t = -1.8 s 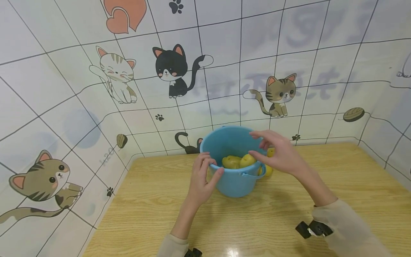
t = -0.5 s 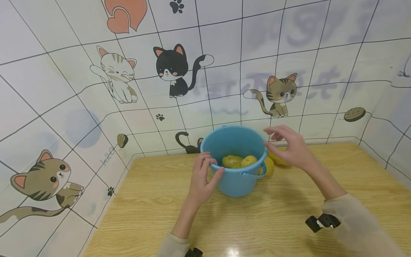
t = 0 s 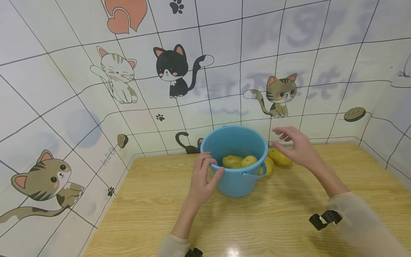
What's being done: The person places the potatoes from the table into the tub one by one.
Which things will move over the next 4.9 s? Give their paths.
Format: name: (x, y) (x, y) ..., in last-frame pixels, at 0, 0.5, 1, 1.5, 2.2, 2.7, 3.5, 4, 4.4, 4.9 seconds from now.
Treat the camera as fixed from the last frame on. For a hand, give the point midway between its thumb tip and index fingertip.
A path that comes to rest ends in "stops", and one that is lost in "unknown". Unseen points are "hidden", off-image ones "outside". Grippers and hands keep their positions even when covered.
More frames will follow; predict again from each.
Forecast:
yellow potato: (280, 157) (280, 157) (280, 157) (280, 156) (280, 156) (283, 153) (282, 145) (280, 138) (276, 133) (263, 135)
right hand: (276, 137) (281, 141) (284, 146) (283, 151) (282, 156) (286, 152) (288, 145) (287, 138) (283, 134) (268, 135)

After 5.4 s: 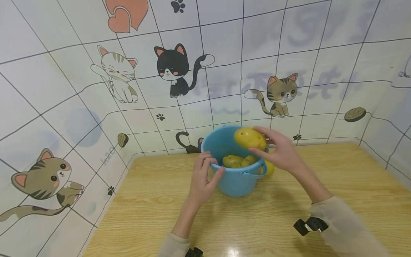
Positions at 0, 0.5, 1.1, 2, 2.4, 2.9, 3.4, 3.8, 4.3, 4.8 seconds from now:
yellow potato: (250, 139) (224, 160) stops
yellow potato: (267, 168) (267, 168) (267, 168) (267, 168) (267, 168) (267, 168) (267, 166) (267, 166) (269, 165) (274, 161)
right hand: (256, 140) (255, 142) (265, 138) (279, 142) (278, 148) (273, 156) (266, 163) (263, 165) (265, 165) (275, 160)

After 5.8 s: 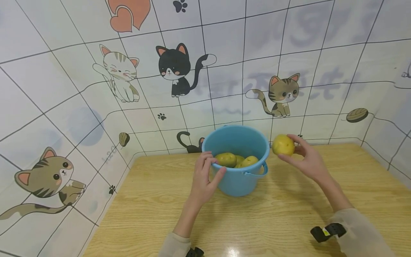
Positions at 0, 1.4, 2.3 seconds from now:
yellow potato: (283, 146) (260, 138) (245, 153)
right hand: (286, 146) (264, 139) (261, 144)

